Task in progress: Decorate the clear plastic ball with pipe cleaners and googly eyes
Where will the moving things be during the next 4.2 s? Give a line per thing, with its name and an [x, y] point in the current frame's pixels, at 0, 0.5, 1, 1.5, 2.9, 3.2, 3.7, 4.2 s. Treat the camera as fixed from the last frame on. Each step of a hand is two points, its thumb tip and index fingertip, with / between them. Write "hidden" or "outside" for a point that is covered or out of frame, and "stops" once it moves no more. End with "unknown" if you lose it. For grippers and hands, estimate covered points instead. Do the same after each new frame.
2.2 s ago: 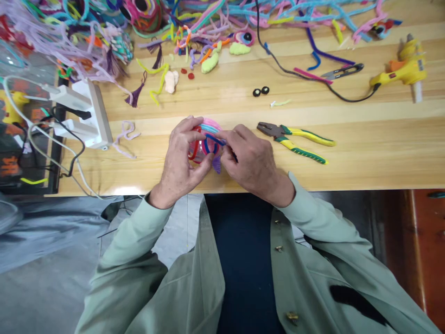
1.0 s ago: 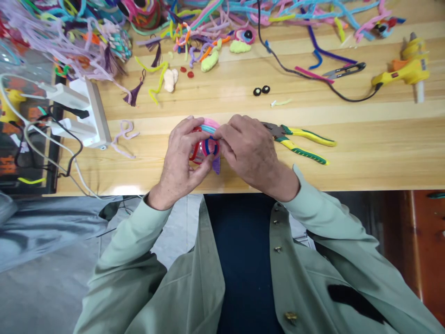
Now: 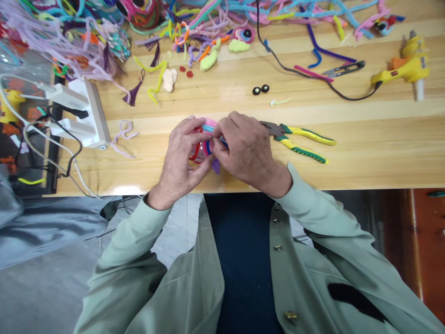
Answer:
dark blue pipe cleaner: [209, 147] [209, 146] [208, 146] [209, 146] [213, 140] [212, 139] [211, 138] [220, 143]
left hand: [218, 163]/[211, 137] [219, 162]/[209, 137] [219, 164]/[208, 137] [219, 163]/[208, 138] [213, 156]/[209, 136] stops
right hand: [213, 134]/[214, 136] [218, 130]/[213, 134] [214, 134]/[213, 136] [215, 133]/[212, 136] [220, 142]/[213, 138] [223, 146]/[214, 144] [219, 146]/[211, 143] [221, 149]/[220, 142]

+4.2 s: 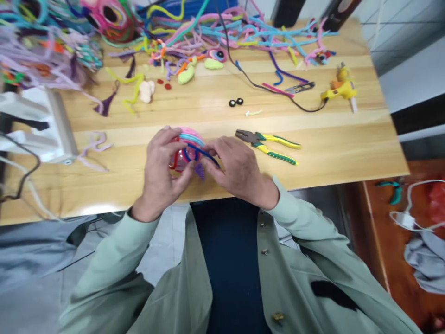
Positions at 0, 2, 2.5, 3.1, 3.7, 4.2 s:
plastic ball wrapped in colorful pipe cleaners: [186, 150] [180, 151] [179, 151] [175, 151] stops
dark blue pipe cleaner: [200, 151] [191, 155] [188, 156] [188, 155] [188, 157] [186, 158]
yellow hot glue gun: [343, 89] hidden [215, 86] [192, 127] [178, 150] [161, 154]
left hand: [192, 162]/[187, 145] [182, 165]/[174, 148] [181, 165]/[175, 149] [180, 167]/[172, 147] [179, 167]/[171, 156] [181, 168]/[171, 154]

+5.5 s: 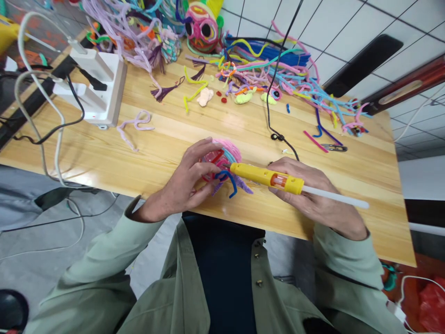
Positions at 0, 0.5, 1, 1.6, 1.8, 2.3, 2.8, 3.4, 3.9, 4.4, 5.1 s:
yellow hot glue gun: [268, 178] [268, 178] [269, 178] [269, 177] [269, 178] [269, 176] [269, 176] [288, 165] [424, 134] [360, 163] [360, 163]
right hand: [269, 191]/[259, 183] [268, 189]/[260, 183] [269, 190]/[261, 184] [270, 187]/[263, 184] [268, 187]/[265, 184] [270, 187]/[267, 182] [269, 186]/[268, 182] [280, 180]/[279, 171] [405, 134]/[397, 154] [358, 153]/[370, 162] [234, 174]/[227, 178]

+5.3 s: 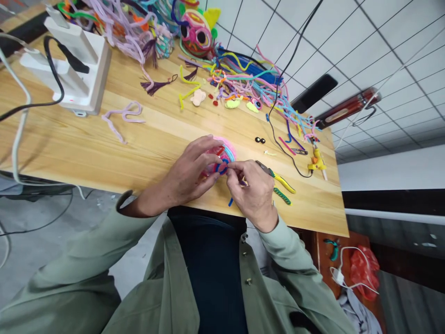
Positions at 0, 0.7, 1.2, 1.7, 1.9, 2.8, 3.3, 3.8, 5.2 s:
left hand: [218, 172]/[223, 163] [218, 173]/[223, 165] [217, 173]/[224, 165] [217, 173]/[224, 164] [216, 173]/[223, 164] [216, 172]/[224, 165] [215, 171]/[224, 162] [216, 171]/[224, 159] [220, 166]/[218, 154]
right hand: [233, 167]/[226, 171] [233, 169]/[223, 172] [231, 168]/[222, 170] [230, 168]/[222, 170] [229, 169]/[221, 169] [223, 165]/[231, 155] [221, 163]/[226, 149] [223, 170]/[223, 160] [222, 165]/[218, 156]

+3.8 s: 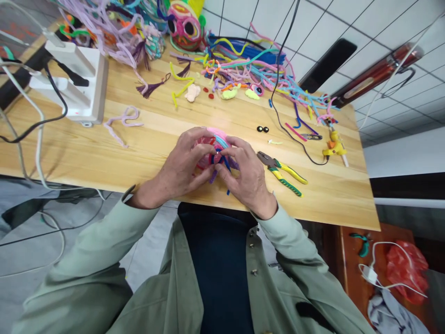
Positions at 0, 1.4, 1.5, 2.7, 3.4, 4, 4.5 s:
left hand: [213, 166]/[218, 152] [214, 161]/[212, 148] [212, 158]/[209, 147] [212, 162]/[212, 148] [218, 164]/[214, 147] [222, 165]/[213, 146] [220, 160]/[213, 146]
right hand: [218, 164]/[218, 154] [218, 159]/[212, 150] [218, 159]/[212, 150] [218, 160]/[211, 152] [219, 154]/[210, 148] stops

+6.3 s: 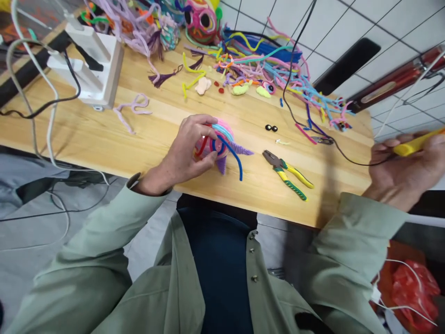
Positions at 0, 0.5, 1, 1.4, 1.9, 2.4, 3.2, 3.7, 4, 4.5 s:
dark blue pipe cleaner: [229, 147] [229, 147] [230, 144] [231, 141] [228, 137] stops
yellow hot glue gun: [419, 144] [315, 119] [279, 172] [235, 203] [221, 189] [223, 185] stops
left hand: [219, 156]/[216, 141] [221, 160]/[218, 140] [217, 151]/[220, 137] [219, 146]/[222, 135] [216, 144]/[220, 134] [216, 148]/[220, 135] [218, 151]/[222, 137] [217, 151]/[221, 136] [218, 151]/[222, 137] [216, 147]/[226, 136]
right hand: [430, 137]/[410, 133] [294, 156]/[301, 146] [269, 185]/[277, 172] [249, 200]/[244, 183] [244, 186]/[238, 177] [244, 186]/[238, 177] [246, 185]/[242, 183] [243, 186]/[242, 184] stops

